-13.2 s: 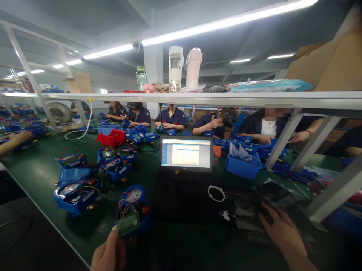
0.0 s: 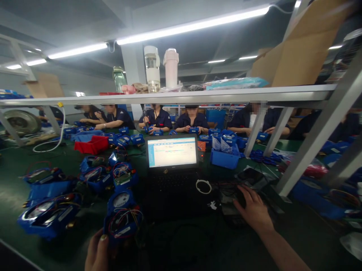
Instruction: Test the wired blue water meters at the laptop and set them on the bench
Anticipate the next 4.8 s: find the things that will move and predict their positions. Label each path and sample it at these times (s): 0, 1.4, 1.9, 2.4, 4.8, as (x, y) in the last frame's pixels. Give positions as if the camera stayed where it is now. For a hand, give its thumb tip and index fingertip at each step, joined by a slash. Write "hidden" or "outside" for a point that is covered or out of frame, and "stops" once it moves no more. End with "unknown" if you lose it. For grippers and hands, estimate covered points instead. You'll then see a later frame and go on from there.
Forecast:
black computer mouse: (240, 197) (251, 204) (245, 197) stops
right hand: (235, 199)/(235, 188) (200, 238)/(196, 220) (243, 199)/(243, 189) stops

